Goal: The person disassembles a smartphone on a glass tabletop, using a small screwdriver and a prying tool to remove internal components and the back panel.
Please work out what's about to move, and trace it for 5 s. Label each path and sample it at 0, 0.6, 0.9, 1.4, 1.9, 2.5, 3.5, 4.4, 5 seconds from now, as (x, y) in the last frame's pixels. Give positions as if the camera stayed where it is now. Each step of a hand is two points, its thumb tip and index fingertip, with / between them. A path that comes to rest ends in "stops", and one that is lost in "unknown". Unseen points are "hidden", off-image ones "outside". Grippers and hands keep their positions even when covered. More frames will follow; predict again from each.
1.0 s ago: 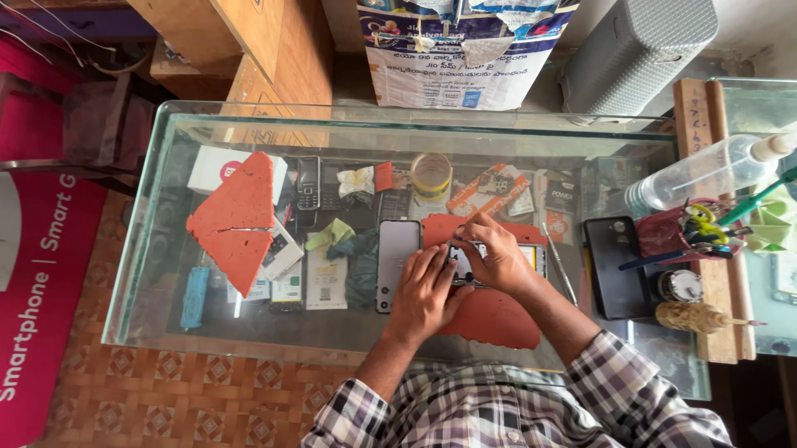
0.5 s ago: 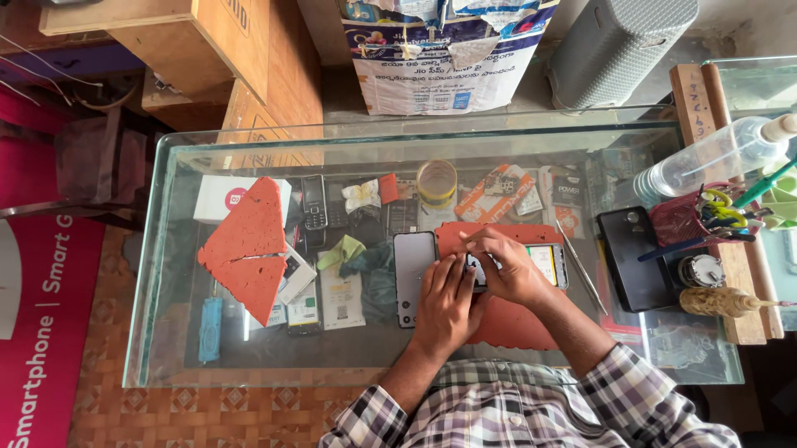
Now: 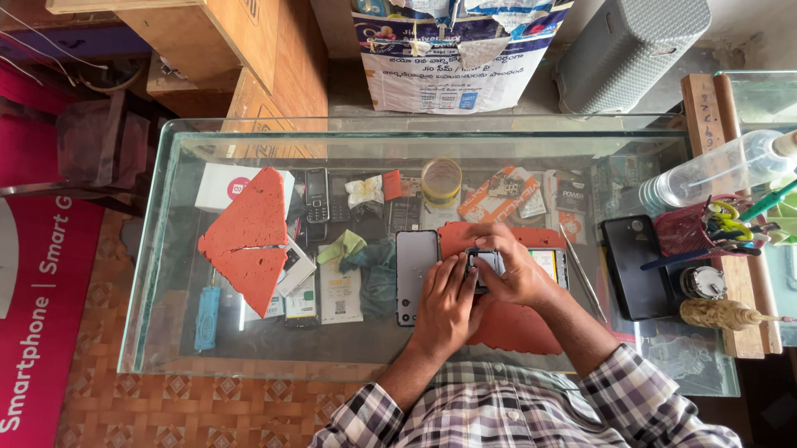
small blue screwdriver: (476, 250) (479, 250) (480, 249) (496, 240) (514, 239) (536, 250) (509, 253) (477, 250) (470, 255)
left hand: (489, 296)/(470, 269) (489, 297)/(473, 271) (492, 298)/(473, 272) (468, 278)/(463, 264) (470, 271)/(469, 262) (467, 259)/(468, 250) (443, 249)/(448, 247) (415, 260)/(419, 256) (428, 256)/(427, 248)
right hand: (481, 262)/(482, 244) (489, 257)/(488, 241) (494, 255)/(482, 243) (495, 253)/(510, 223) (507, 253)/(533, 221) (528, 261)/(559, 230) (500, 268)/(527, 235) (467, 255)/(476, 234) (468, 258)/(472, 242)

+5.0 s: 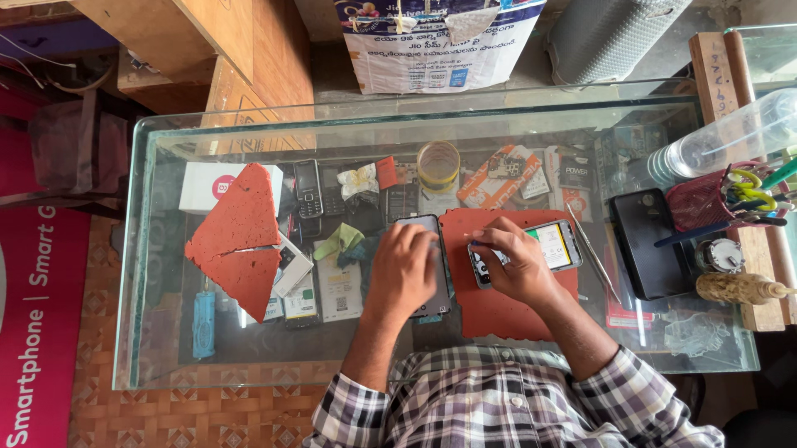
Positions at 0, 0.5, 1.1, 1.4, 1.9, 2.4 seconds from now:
small blue screwdriver: (478, 244) (477, 242) (477, 241) (478, 239) (483, 241) (518, 232)
left hand: (434, 246)/(432, 238) (491, 289)/(450, 230) (490, 292)/(448, 227) (491, 291)/(448, 229) (495, 299)/(452, 230) (476, 255)/(473, 252)
right hand: (475, 247)/(480, 230) (475, 252)/(477, 239) (472, 246)/(473, 224) (473, 250)/(482, 225) (489, 249)/(484, 227) (514, 246)/(540, 209)

